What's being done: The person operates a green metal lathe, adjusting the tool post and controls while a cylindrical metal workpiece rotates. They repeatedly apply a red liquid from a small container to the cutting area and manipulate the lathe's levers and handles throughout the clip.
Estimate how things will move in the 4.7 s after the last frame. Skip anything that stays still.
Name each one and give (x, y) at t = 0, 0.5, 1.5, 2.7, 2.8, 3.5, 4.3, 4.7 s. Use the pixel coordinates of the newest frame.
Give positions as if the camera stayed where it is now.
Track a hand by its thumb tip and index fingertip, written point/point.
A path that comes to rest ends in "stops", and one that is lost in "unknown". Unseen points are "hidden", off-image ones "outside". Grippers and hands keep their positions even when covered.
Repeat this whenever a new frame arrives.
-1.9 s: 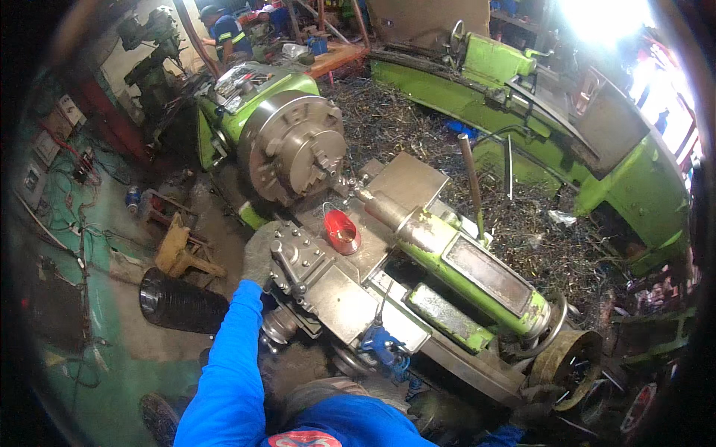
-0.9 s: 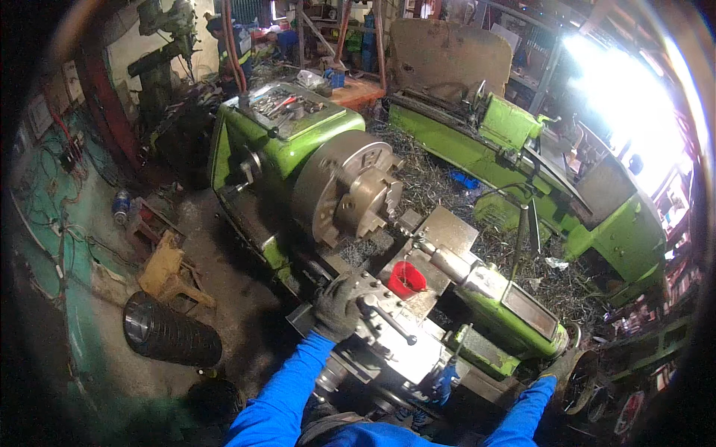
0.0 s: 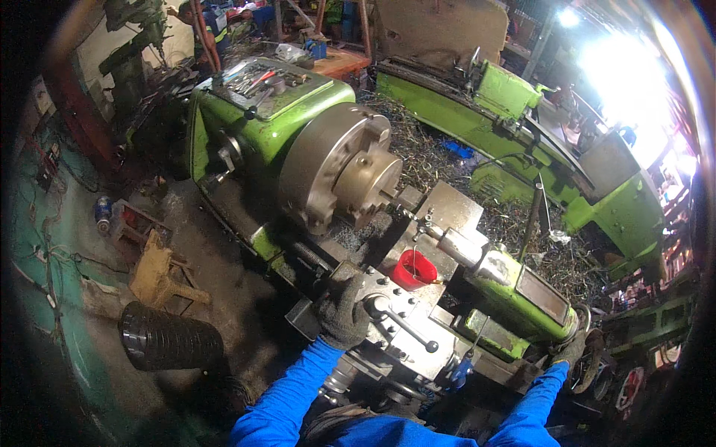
right hand: (588, 328)/(580, 320) (586, 327)/(580, 320) (588, 326)/(578, 326) (586, 321)/(580, 320) (587, 320)/(580, 318) (574, 324)/(583, 326) (465, 420)/(478, 419) (421, 387)/(439, 380)

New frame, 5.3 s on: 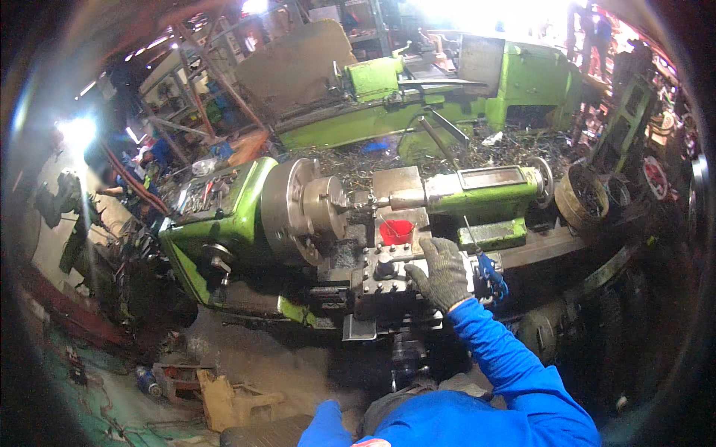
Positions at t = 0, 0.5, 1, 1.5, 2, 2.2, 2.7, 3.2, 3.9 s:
left hand: (350, 401)/(345, 400) (340, 377)/(337, 374) (355, 381)/(356, 378) (315, 332)/(313, 336) (326, 351)/(317, 339) (333, 354)/(326, 345) (324, 347)/(310, 341) (326, 350)/(320, 352) (317, 348)/(317, 352)
right hand: (410, 266)/(424, 242) (410, 257)/(428, 251) (404, 253)/(425, 241) (408, 262)/(426, 254) (408, 263)/(425, 258) (409, 263)/(425, 260) (411, 265)/(426, 257) (451, 257)/(471, 244) (417, 224)/(421, 210)

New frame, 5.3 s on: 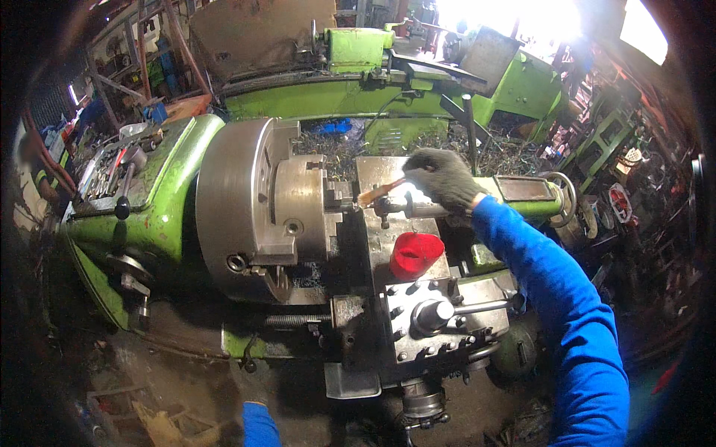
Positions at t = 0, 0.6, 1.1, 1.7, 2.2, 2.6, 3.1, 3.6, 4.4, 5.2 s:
small brush with red handle: (386, 189) (372, 195) (371, 198) (461, 208) (459, 231) (418, 250) (440, 244) (449, 234) (457, 240) (370, 193)
thin bent control lever with black knob: (247, 353) (248, 352) (249, 349) (262, 355) (266, 367) (264, 365) (264, 365) (262, 361) (250, 351) (249, 351)
left hand: (230, 355)/(243, 348) (239, 353)/(245, 349) (235, 351)/(249, 352) (280, 381)/(262, 368) (304, 398)/(281, 390) (308, 434)/(298, 433) (314, 434)/(311, 432) (272, 377)/(267, 375) (236, 354)/(258, 354) (236, 352)/(257, 352)
right hand: (409, 175)/(408, 170) (378, 183)/(387, 178) (380, 184)/(388, 184) (484, 195)/(482, 196) (471, 233)/(467, 221) (427, 248)/(427, 245) (448, 238)/(446, 230) (469, 235)/(469, 226) (474, 238)/(470, 236) (378, 174)/(381, 180)

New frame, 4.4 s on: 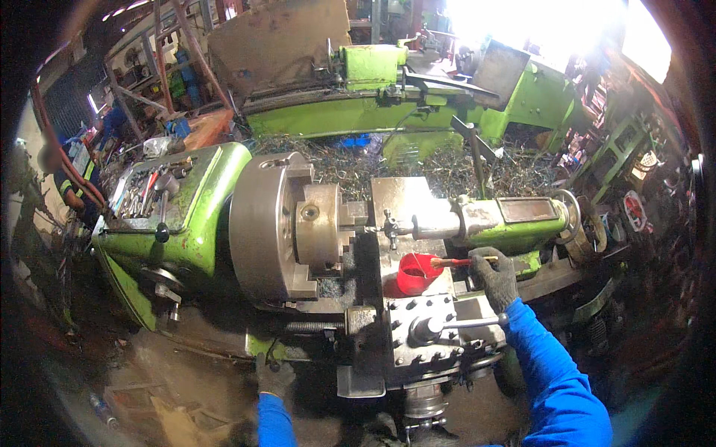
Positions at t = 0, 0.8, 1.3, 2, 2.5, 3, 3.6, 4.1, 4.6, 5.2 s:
small brush with red handle: (458, 263) (381, 219) (393, 209) (378, 220) (381, 227) (436, 216) (445, 269) stops
thin bent control lever with black knob: (271, 353) (270, 353) (275, 356) (280, 357) (278, 360) (276, 359) (300, 380) (320, 390) hidden hidden
left hand: (258, 355)/(278, 356) (258, 354)/(277, 354) (294, 378)/(283, 374) (308, 380)/(285, 372) (298, 381)/(281, 380) (285, 370)/(291, 372) (298, 377)/(277, 376) (326, 434)/(318, 431) unknown
right hand: (474, 260)/(471, 258) (389, 201)/(393, 206) (414, 186)/(413, 194) (388, 207)/(389, 211) (391, 205)/(396, 208) (451, 203)/(449, 204) (453, 253)/(452, 250) (509, 299)/(503, 293) (466, 284)/(465, 270) (468, 283)/(468, 275)

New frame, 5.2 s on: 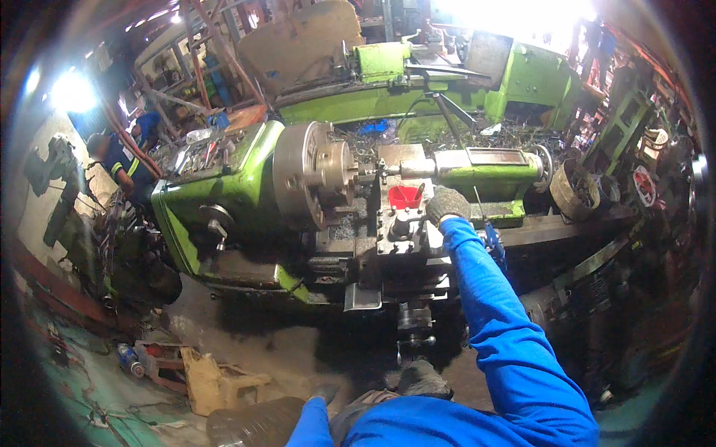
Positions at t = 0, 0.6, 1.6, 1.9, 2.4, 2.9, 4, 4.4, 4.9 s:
right hand: (433, 199)/(437, 197) (428, 193)/(431, 198) (419, 208)/(420, 206) (417, 206)/(417, 209) (417, 209)/(417, 209) (428, 204)/(431, 206) (431, 201)/(433, 209) (427, 202)/(435, 206) (487, 206)/(499, 200)

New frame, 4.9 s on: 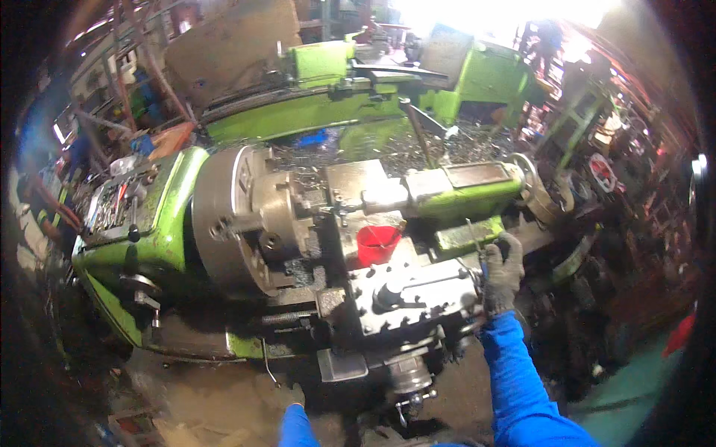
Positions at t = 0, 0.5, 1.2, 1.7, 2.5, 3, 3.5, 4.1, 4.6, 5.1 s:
blue air blow gun: (486, 268) (470, 268) (542, 219) (403, 188) (344, 219) (345, 222) (342, 221) (371, 180) (383, 211) (444, 270)
left hand: (294, 381)/(285, 376) outside/(320, 442) outside outside outside outside outside/(347, 446) outside/(345, 446) (323, 422)/(308, 423) (289, 381)/(288, 386)
right hand: (486, 243)/(497, 232) (460, 276)/(468, 261) (528, 217)/(546, 203) (396, 203)/(387, 181) (354, 224)/(348, 220) (349, 233)/(348, 220) (355, 229)/(349, 223) (352, 189)/(357, 197) (385, 225)/(378, 203) (434, 287)/(453, 241)

